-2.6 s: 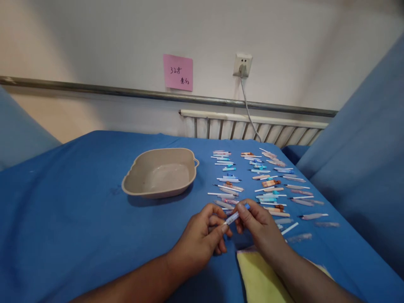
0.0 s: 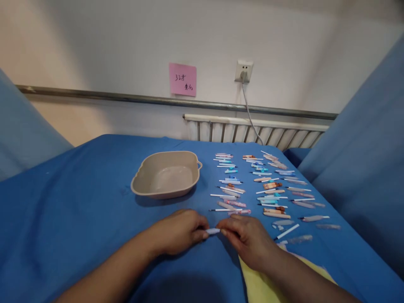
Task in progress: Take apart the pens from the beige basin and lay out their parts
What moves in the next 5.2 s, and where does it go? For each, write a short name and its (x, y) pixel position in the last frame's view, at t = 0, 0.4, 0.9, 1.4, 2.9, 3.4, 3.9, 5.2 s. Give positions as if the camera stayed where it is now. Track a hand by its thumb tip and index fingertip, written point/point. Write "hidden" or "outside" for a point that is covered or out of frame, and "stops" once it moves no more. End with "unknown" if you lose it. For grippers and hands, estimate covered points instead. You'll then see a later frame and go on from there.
light blue pen rear barrel: (218, 231) (233, 221) (234, 221) (229, 223) (236, 220) (236, 218) (234, 223) (238, 212)
translucent pen front barrel: (209, 231) (214, 221) (218, 224) (218, 223) (220, 219) (216, 218) (219, 223) hidden
left hand: (209, 236)/(209, 241) (218, 227)/(214, 231) (221, 223)/(216, 232) (222, 227)/(216, 229) (222, 217)/(216, 222) (224, 217)/(219, 221) (225, 230)/(233, 224) (231, 217)/(234, 227)
right hand: (225, 231)/(216, 228) (235, 224)/(231, 224) (235, 225)/(231, 223) (232, 226)/(228, 222) (234, 224)/(233, 218) (233, 221)/(234, 216) (229, 223)/(230, 222) (234, 213)/(237, 215)

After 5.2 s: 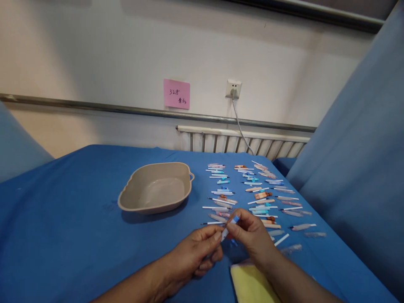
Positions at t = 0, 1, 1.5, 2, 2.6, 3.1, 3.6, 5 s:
light blue pen rear barrel: (231, 226) (227, 225) (223, 221) (224, 224) (229, 232) (228, 231) (228, 232) (226, 238)
left hand: (224, 232)/(227, 242) (220, 227)/(222, 243) (216, 223)/(219, 239) (218, 225)/(220, 243) (222, 232)/(222, 253) (219, 226)/(222, 245) (222, 228)/(220, 243) (221, 229)/(220, 251)
right hand: (227, 227)/(230, 229) (242, 211)/(241, 219) (234, 213)/(235, 224) (228, 231)/(222, 218) (228, 232)/(226, 227) (228, 229)/(228, 231) (229, 228)/(234, 234) (233, 230)/(226, 225)

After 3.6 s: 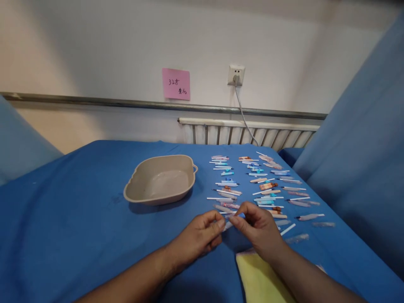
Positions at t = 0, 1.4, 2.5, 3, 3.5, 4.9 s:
light blue pen rear barrel: (232, 221) (229, 228) (229, 222) (233, 217) (252, 201) hidden
translucent pen front barrel: hidden (216, 238) (212, 233) (218, 229) (216, 221) (211, 219)
left hand: (225, 218)/(224, 232) (224, 219)/(224, 239) (221, 218)/(224, 230) (224, 221)/(224, 231) (220, 216)/(220, 225) (224, 227)/(226, 224)
right hand: (232, 218)/(238, 224) (236, 220)/(230, 215) (237, 211)/(239, 219) (239, 209)/(238, 216) (256, 190)/(253, 197) (242, 202)/(241, 207)

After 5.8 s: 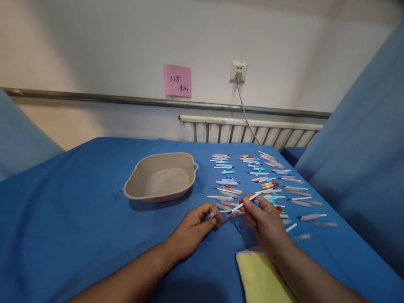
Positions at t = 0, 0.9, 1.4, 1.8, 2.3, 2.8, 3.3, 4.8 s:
left hand: (220, 219)/(222, 221) (217, 218)/(222, 227) (217, 221)/(219, 233) (216, 221)/(223, 221) (220, 217)/(220, 221) (222, 215)/(218, 219) (223, 216)/(219, 219) (219, 216)/(223, 218)
right hand: (244, 198)/(243, 202) (239, 203)/(237, 205) (239, 204)/(237, 206) (252, 193)/(248, 202) (240, 202)/(240, 205) (241, 204)/(242, 208) stops

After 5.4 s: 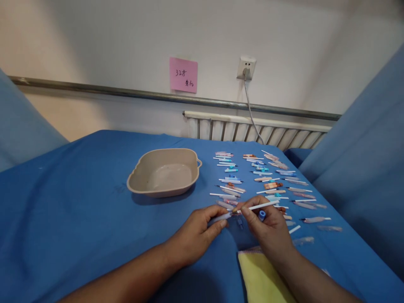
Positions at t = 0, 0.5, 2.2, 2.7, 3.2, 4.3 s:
light blue pen rear barrel: (262, 215) (262, 215) hidden (257, 210) (252, 213) (261, 204)
translucent pen front barrel: (220, 218) (220, 219) (215, 235) (223, 224) hidden hidden
white pen refill: (256, 207) (257, 206) (242, 210) (234, 216) (232, 218) (236, 220)
left hand: (229, 222)/(235, 220) (229, 224)/(235, 221) (233, 222)/(232, 225) (231, 219)/(235, 222) (233, 218)/(230, 226) (236, 223)/(229, 232)
right hand: (243, 207)/(243, 212) (243, 206)/(244, 212) (251, 202)/(247, 199) (240, 208)/(241, 214) (235, 211)/(237, 220) (257, 189)/(259, 206)

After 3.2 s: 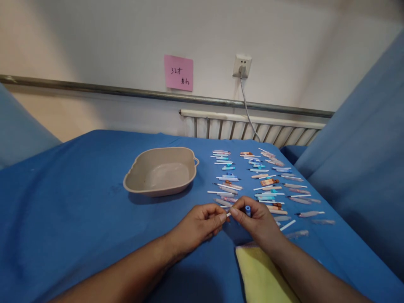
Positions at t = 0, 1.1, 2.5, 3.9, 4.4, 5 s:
light blue pen rear barrel: (248, 210) (258, 201) (231, 217) (231, 219) (228, 222) (220, 214)
translucent pen front barrel: hidden hidden (215, 220) (217, 222) (214, 222) (204, 209)
left hand: (230, 215)/(227, 223) (233, 220)/(226, 229) (215, 227)/(225, 213) (219, 228)/(229, 211) (216, 227)/(221, 193) (214, 210)/(214, 192)
right hand: (232, 208)/(234, 217) (254, 186)/(255, 203) (231, 221)/(229, 221) (229, 223)/(229, 221) (229, 226)/(217, 205) (230, 219)/(217, 213)

